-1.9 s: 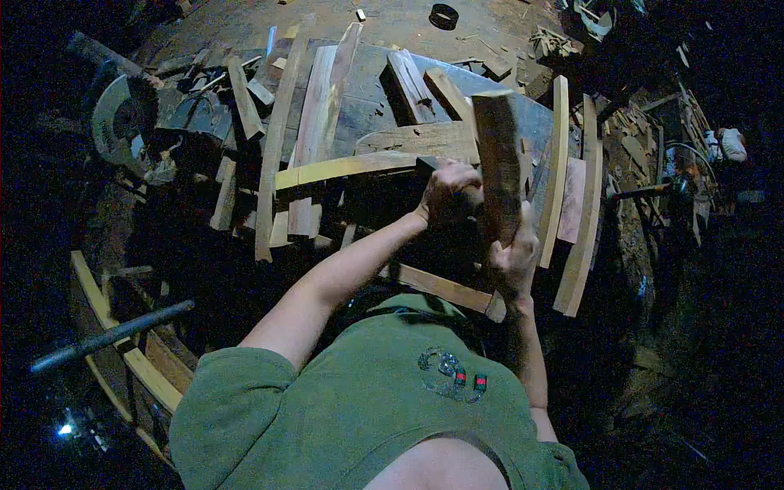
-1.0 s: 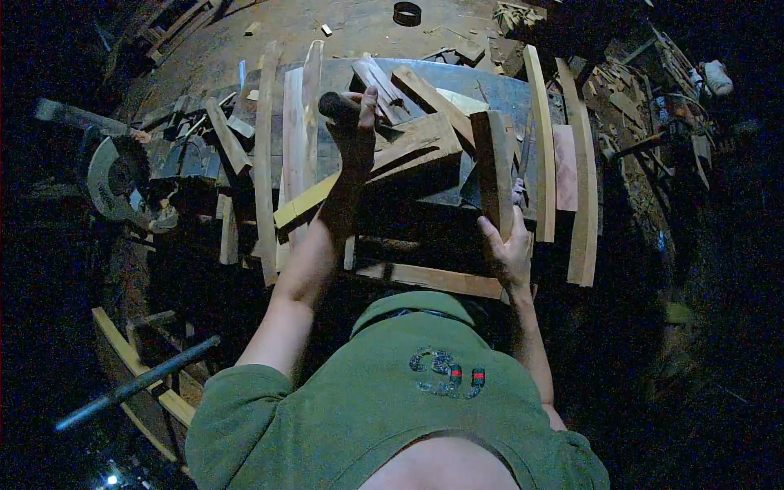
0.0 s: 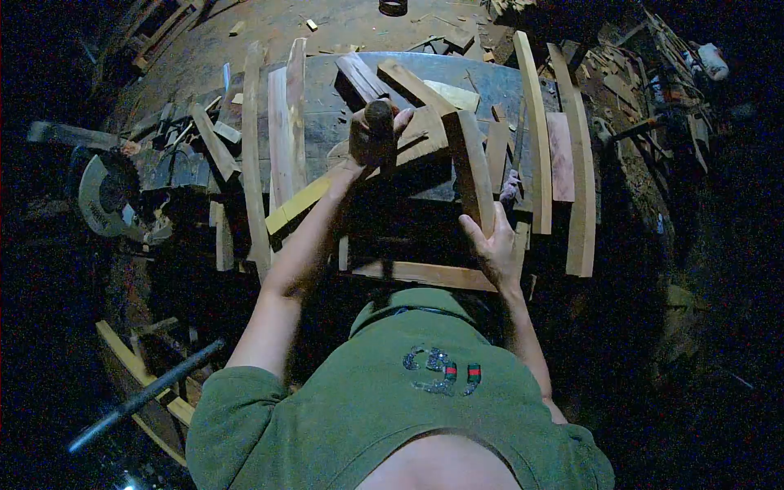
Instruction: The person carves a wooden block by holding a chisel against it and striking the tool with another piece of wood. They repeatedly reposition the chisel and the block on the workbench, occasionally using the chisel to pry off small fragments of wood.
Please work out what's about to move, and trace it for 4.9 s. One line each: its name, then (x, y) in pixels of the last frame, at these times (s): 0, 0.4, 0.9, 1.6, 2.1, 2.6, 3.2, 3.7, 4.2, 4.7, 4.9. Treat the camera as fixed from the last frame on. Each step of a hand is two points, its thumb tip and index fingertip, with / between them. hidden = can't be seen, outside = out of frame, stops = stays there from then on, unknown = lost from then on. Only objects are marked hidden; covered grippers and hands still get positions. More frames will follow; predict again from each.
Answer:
wooden-handled chisel: (380, 125) (388, 125) (395, 146) (434, 158) (347, 122) (356, 124) (389, 129) (423, 147) (413, 147) (357, 116) (357, 113)
thick wooden striking stick: (472, 174) (467, 106) (399, 116) (465, 140) (431, 153) (429, 154) (440, 125) (514, 130) (442, 134) (434, 149) (434, 150)
left hand: (411, 113)/(399, 120) (416, 112)/(394, 123) (420, 123)/(416, 125) (457, 162)/(451, 154) (373, 105)/(368, 114) (388, 108)/(378, 118) (418, 119)/(403, 124) (447, 150)/(435, 140) (430, 149)/(426, 138) (380, 98)/(376, 113) (378, 97)/(373, 110)
right hand: (465, 216)/(481, 208) (454, 192)/(476, 167) (437, 175)/(455, 139) (482, 202)/(494, 173) (435, 182)/(458, 180) (432, 189)/(457, 181) (441, 163)/(456, 154) (471, 202)/(490, 180) (466, 196)/(482, 162) (433, 182)/(456, 177) (435, 185)/(460, 179)

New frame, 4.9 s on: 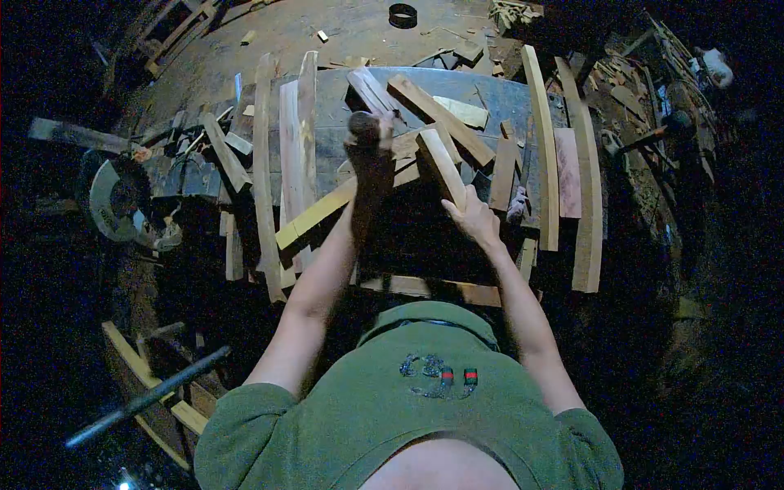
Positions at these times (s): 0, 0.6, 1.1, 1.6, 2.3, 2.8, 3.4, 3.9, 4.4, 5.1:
wooden-handled chisel: (368, 132) (363, 138) (384, 147) (391, 158) (324, 148) (299, 152) (337, 142) (375, 142) (383, 167) (331, 138)
thick wooden striking stick: (443, 168) (444, 170) (538, 97) (446, 156) (429, 175) (428, 183) (426, 186) (552, 132) (427, 158) (423, 172)
left hand: (388, 116)/(383, 130) (389, 122)/(383, 133) (406, 138)/(394, 139) (418, 154)/(408, 142) (338, 129)/(333, 135) (303, 131)/(296, 135) (367, 131)/(356, 138) (393, 136)/(385, 129) (409, 166)/(398, 149) (358, 133)/(353, 136)
right hand: (444, 203)/(468, 196) (445, 205)/(467, 197) (463, 193)/(470, 181) (458, 233)/(472, 203) (420, 208)/(439, 211) (424, 216)/(449, 213) (418, 219)/(443, 217) (434, 218)/(451, 194) (432, 224)/(444, 198) (419, 209)/(441, 209)

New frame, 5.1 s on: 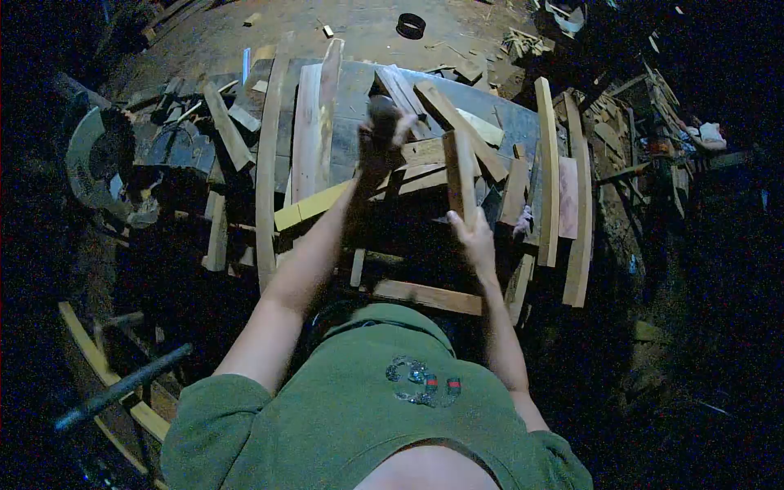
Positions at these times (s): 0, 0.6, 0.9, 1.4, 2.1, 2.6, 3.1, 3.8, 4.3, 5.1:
wooden-handled chisel: (386, 125) (365, 125) (379, 133) (404, 142) (420, 145) (420, 149) (426, 164) (423, 202) (341, 135) (381, 140)
thick wooden striking stick: (459, 178) (446, 192) (445, 193) (444, 192) (473, 165) (568, 138) (469, 165) (446, 182) stops
left hand: (416, 127)/(409, 128) (393, 112)/(380, 119) (413, 126)/(399, 132) (429, 137)/(418, 135) (440, 142)/(435, 130) (443, 147)/(432, 140) (453, 163)/(444, 149) (450, 205)/(440, 202) (364, 116)/(350, 122) (406, 138)/(392, 140)
right hand: (453, 213)/(468, 216) (439, 223)/(460, 223) (436, 223)/(457, 223) (436, 224)/(456, 223) (457, 204)/(467, 204) (463, 227)/(487, 194) (469, 241)/(499, 208) (444, 223)/(460, 222) (437, 220)/(458, 222) (438, 216)/(457, 219)

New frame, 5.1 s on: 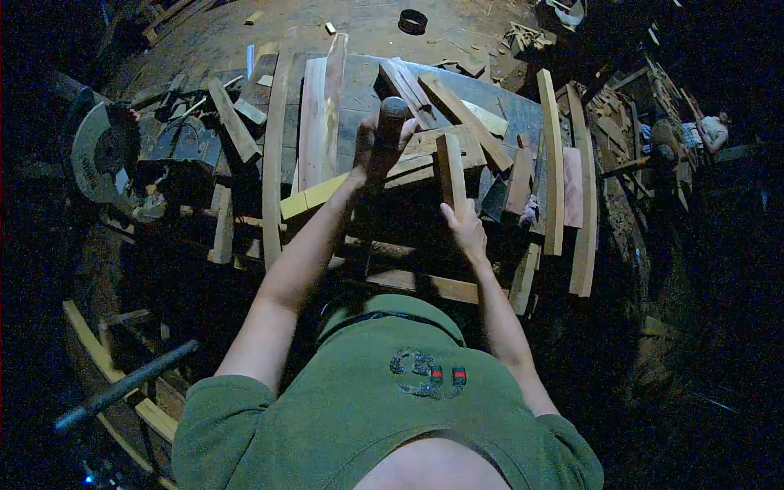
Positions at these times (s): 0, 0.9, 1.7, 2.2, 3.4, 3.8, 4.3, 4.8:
wooden-handled chisel: (388, 126) (388, 150) (325, 200) (358, 172) (416, 103) (432, 109) (440, 120) (463, 139)
thick wooden striking stick: (452, 176) (407, 122) (447, 172) (462, 166) (459, 169) (461, 167) (476, 102) (580, 104)
curved yellow wooden workpiece: (347, 183) (347, 183) (375, 186) (410, 164) stops
left hand: (413, 124)/(399, 127) (416, 144)/(408, 137) (342, 209)/(343, 188) (377, 176)/(381, 151) (447, 96)/(434, 97) (461, 98)/(445, 99) (465, 113)/(456, 105) (480, 141)/(476, 127)
right hand: (445, 204)/(464, 207) (436, 197)/(459, 150) (442, 203)/(460, 203) (457, 196)/(475, 198) (454, 199)/(471, 202) (457, 195)/(471, 200) (496, 161)/(512, 138) (542, 192)/(541, 150)

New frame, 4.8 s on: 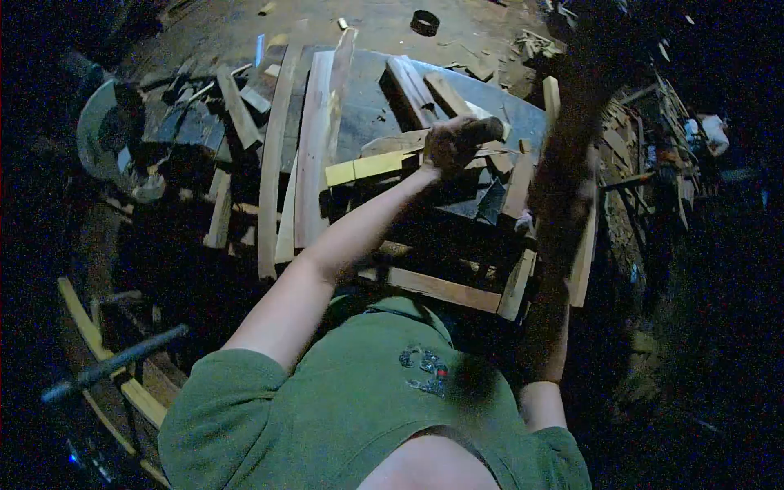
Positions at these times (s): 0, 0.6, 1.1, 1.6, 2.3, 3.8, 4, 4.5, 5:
wooden-handled chisel: (463, 137) (460, 141) (386, 101) (404, 92) (417, 100) (429, 111) (443, 120) (460, 149) (458, 150)
thick wooden striking stick: (582, 104) (527, 128) (467, 170) (466, 169) (466, 170) (466, 168) (489, 152) (565, 143) (502, 154)
left hand: (480, 140)/(477, 126) (482, 141)/(478, 126) (415, 91)/(406, 103) (435, 85)/(424, 92) (445, 92)/(439, 103) (459, 103)/(448, 112) (471, 110)/(457, 111) (481, 152)/(477, 146) (484, 147)/(473, 141)
right hand: (539, 191)/(540, 150) (511, 185)/(530, 155) (458, 198)/(476, 203) (457, 199)/(475, 203) (457, 198)/(475, 203) (458, 198)/(476, 202) (479, 178)/(486, 181) (505, 218)/(515, 195) (493, 226)/(515, 212)

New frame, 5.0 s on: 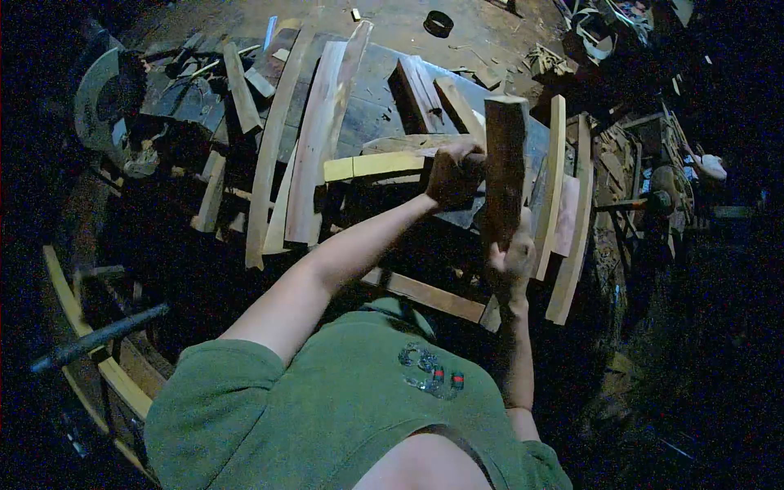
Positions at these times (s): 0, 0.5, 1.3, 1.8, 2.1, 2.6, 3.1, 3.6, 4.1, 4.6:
wooden-handled chisel: (463, 163) (395, 114) (405, 105) (411, 108) (414, 110) (427, 117) (437, 148) (454, 142) (404, 119) (367, 112)
thick wooden striking stick: (505, 171) (468, 181) (466, 185) (465, 185) (465, 186) (466, 185) (467, 126) (504, 110) (496, 154) (452, 182)
left hand: (489, 163)/(479, 155) (412, 95)/(408, 105) (434, 93)/(426, 101) (441, 102)/(434, 112) (444, 104)/(436, 113) (458, 113)/(447, 123) (471, 141)/(462, 133) (473, 142)/(465, 142) (437, 118)/(428, 122) (383, 89)/(374, 96)
right hand: (487, 242)/(510, 230) (456, 209)/(467, 213) (452, 213)/(470, 216) (452, 213)/(470, 219) (452, 213)/(469, 219) (452, 213)/(469, 216) (481, 204)/(507, 171) (491, 205)/(518, 165) (482, 189)/(493, 183) (441, 215)/(461, 215)

